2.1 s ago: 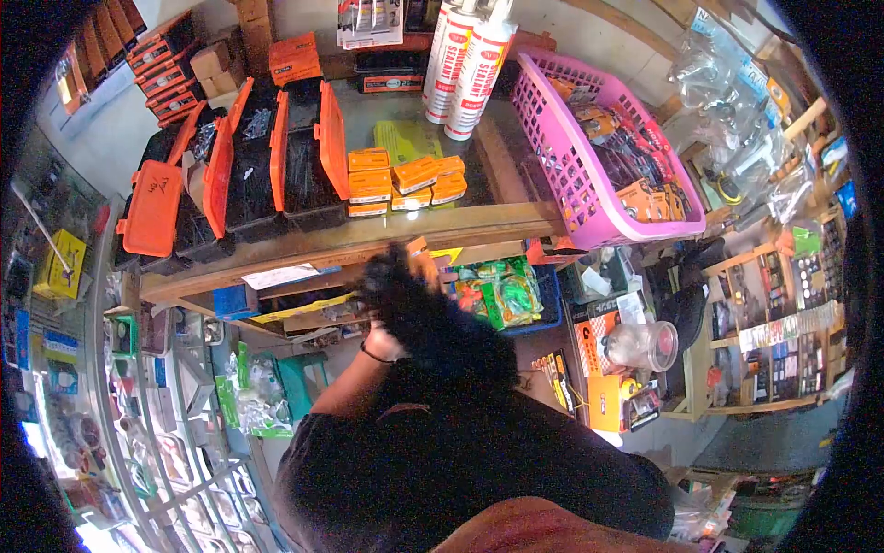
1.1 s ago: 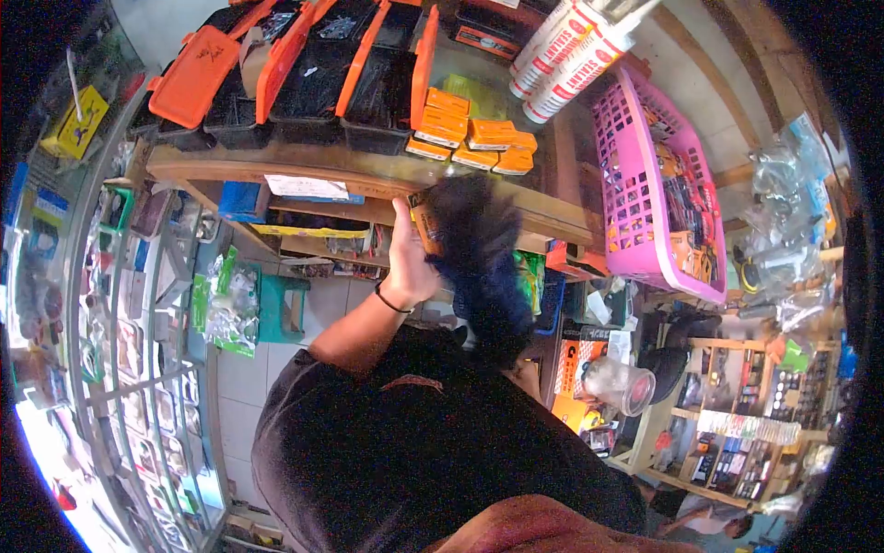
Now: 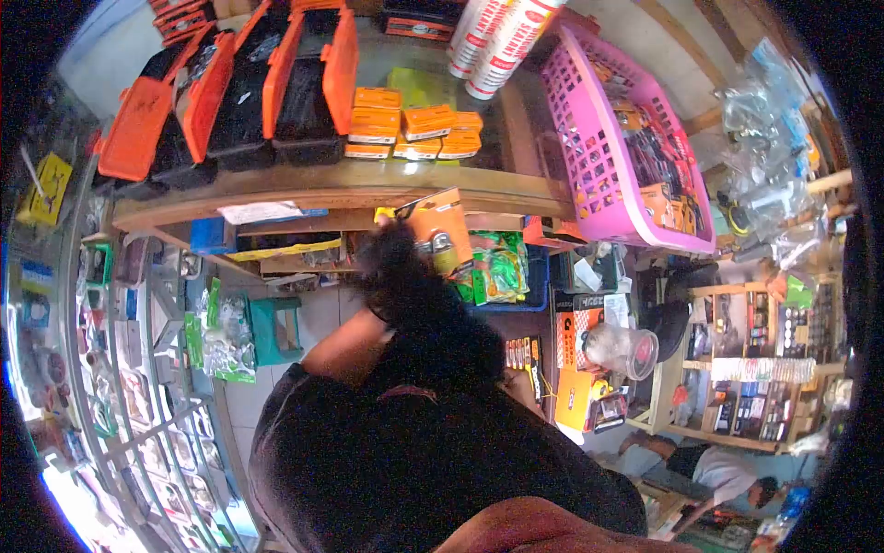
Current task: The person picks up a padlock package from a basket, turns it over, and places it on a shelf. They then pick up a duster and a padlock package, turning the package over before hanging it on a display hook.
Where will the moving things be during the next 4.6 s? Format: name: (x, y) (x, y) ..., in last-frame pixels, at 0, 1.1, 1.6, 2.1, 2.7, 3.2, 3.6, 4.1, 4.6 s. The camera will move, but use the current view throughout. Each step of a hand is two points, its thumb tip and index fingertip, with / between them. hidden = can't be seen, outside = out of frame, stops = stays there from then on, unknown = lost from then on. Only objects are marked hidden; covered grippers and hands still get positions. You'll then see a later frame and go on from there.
black feather duster with pink handle: (431, 315) (424, 310) (443, 296) (448, 270) (419, 297) (419, 290) (439, 276) (561, 260) (475, 251)
orange padlock package with white back: (437, 235) (438, 222) (424, 211) (354, 229) (365, 235) (367, 231) (388, 211) (435, 210) (513, 155)
left hand: (378, 213)/(460, 199) (373, 200)/(450, 184) (358, 208)/(437, 184) (321, 222)/(392, 196) (299, 230)/(371, 189) (299, 222)/(381, 184) (315, 208)/(404, 177) (407, 185)/(452, 177) (479, 120)/(529, 135)
right hand: (498, 380)/(502, 375) (488, 379)/(490, 371) (496, 375)/(498, 372) (490, 369)/(488, 364) (497, 355)/(496, 350) (494, 357)/(497, 352) (497, 351)/(494, 349) (515, 360)/(517, 355) (496, 355)/(499, 354)

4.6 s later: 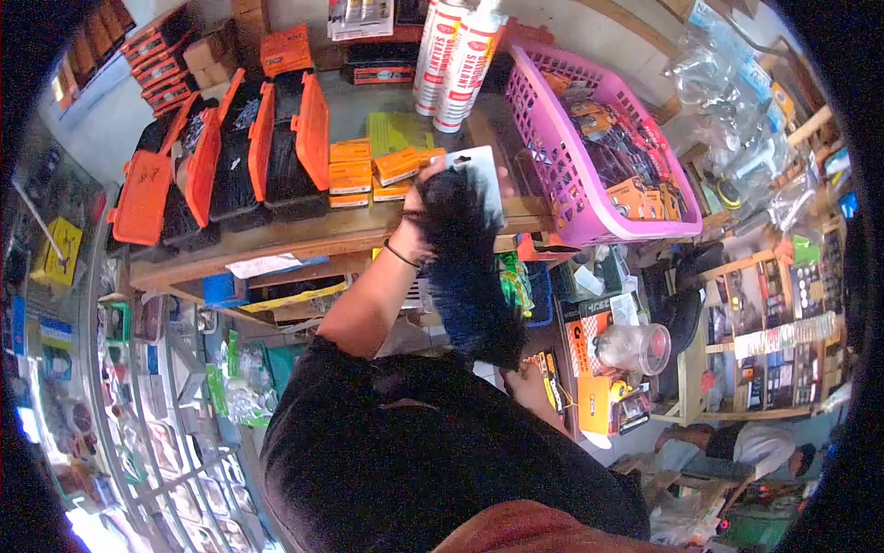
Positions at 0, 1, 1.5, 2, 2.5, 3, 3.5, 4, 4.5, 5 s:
black feather duster with pink handle: (470, 276) (480, 260) (483, 256) (488, 251) (503, 259) (517, 253) stops
orange padlock package with white back: (477, 182) (487, 175) (487, 175) (474, 184) (461, 194) (468, 194) stops
left hand: (440, 157)/(489, 161) (426, 146)/(491, 150) (424, 151)/(490, 154) stops
right hand: (504, 372)/(507, 371) (500, 353)/(500, 360) stops

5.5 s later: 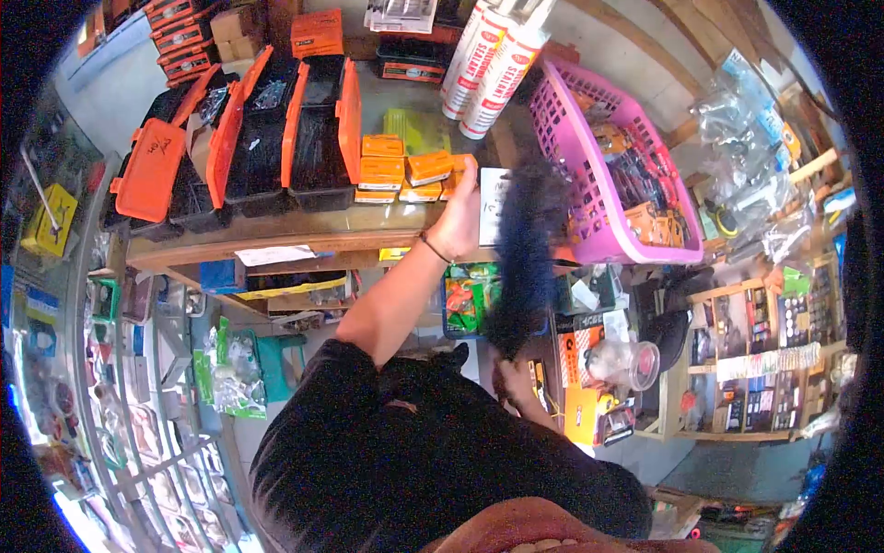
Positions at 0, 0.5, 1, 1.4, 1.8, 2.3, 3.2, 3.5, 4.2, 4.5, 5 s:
black feather duster with pink handle: (528, 263) (538, 261) (542, 262) (477, 277) (520, 263) (526, 265) (548, 212) (537, 179) (532, 172) stops
orange padlock package with white back: (495, 206) (498, 205) (499, 204) (514, 204) (495, 209) (497, 212) (414, 314) (360, 368) (245, 316) (58, 255) hidden
left hand: (454, 157)/(521, 170) (458, 156)/(522, 171) (461, 151)/(530, 168) (465, 153)/(532, 175) (461, 157)/(523, 175) (461, 159)/(522, 175) (391, 269)/(445, 286) (330, 346)/(380, 334) (262, 346)/(221, 284) unknown
right hand: (501, 360)/(502, 365) (501, 364)/(500, 369) (504, 364)/(504, 368) (492, 372)/(497, 379) (493, 365)/(494, 376) (498, 365)/(496, 375) (560, 311)/(545, 313) (557, 237)/(546, 238) (492, 302)/(495, 272) (233, 409)/(125, 408) unknown

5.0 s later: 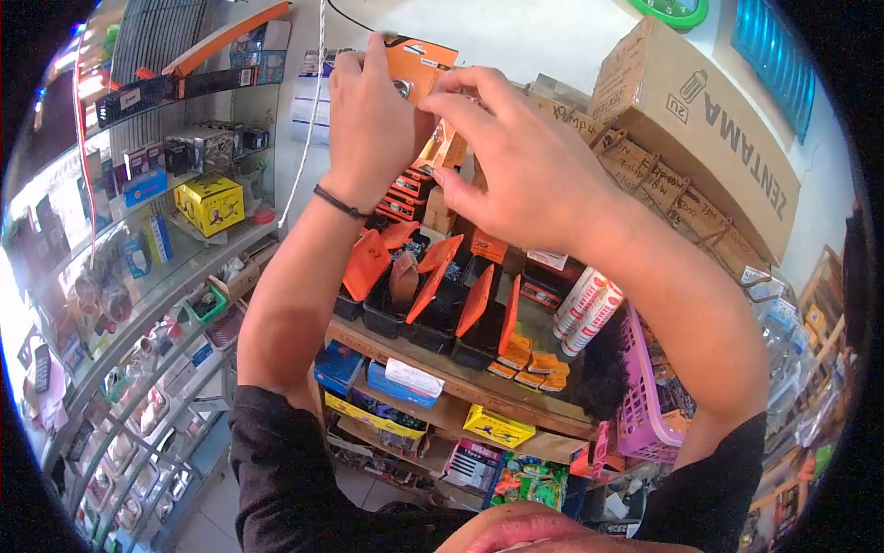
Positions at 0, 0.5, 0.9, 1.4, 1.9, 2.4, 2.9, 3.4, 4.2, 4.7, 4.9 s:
orange padlock package with white back: (416, 76) (421, 120) (436, 120) (443, 117) (443, 121) (440, 122) (420, 135) stops
orange brass padlock package: hidden hidden hidden hidden hidden hidden hidden (699, 418) (689, 417) (701, 383) (646, 395)
left hand: (430, 92)/(374, 36) (418, 138)/(386, 87) (434, 141)/(404, 92) (461, 136)/(409, 106) (460, 148)/(409, 103) (462, 151)/(405, 95) (433, 215)/(409, 165) (631, 437)/(646, 423) (678, 409)/(680, 403) (695, 366)/(694, 361) (644, 363)/(644, 365)
right hand: (455, 171)/(446, 111) (435, 190)/(429, 140) (443, 197)/(436, 141) (453, 166)/(477, 121) (452, 158)/(469, 140) (470, 231)/(480, 200) (587, 475)/(583, 451) (687, 462)/(693, 450) (700, 418)/(702, 412) (723, 414)/(726, 410) (695, 452)/(699, 450)

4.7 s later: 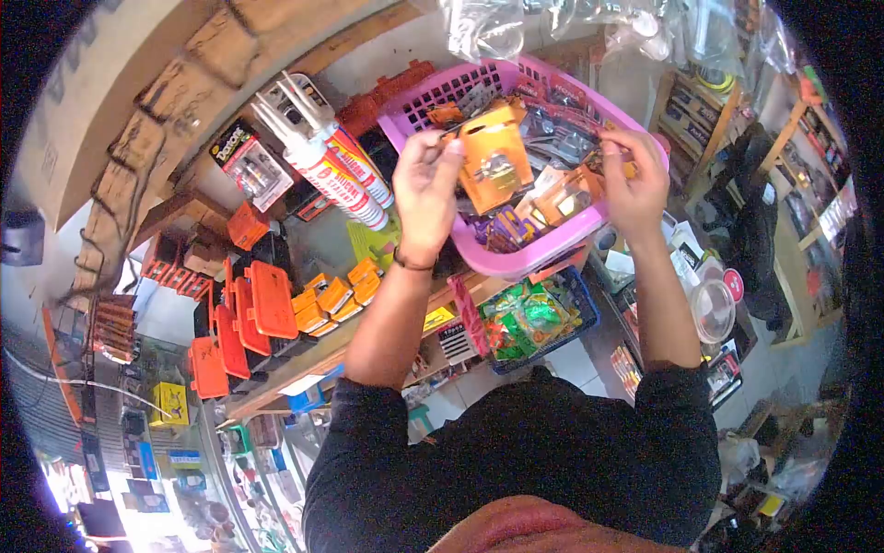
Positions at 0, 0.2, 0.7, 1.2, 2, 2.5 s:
black feather duster with pink handle: (456, 283) (456, 283) (397, 261) (412, 302) (482, 314) (477, 312)
orange brass padlock package: (493, 160) (397, 281) (410, 434) (378, 409) (384, 292) (378, 300)
left hand: (455, 150)/(448, 144) (354, 252)/(358, 252) (393, 400)/(423, 401) (346, 382)/(391, 374) (345, 263)/(387, 250) (343, 271)/(395, 255)
right hand: (604, 151)/(605, 139) (593, 251)/(599, 245) (476, 296)/(461, 311) (472, 370)/(470, 375) (505, 417)/(512, 418) (500, 409)/(505, 420)

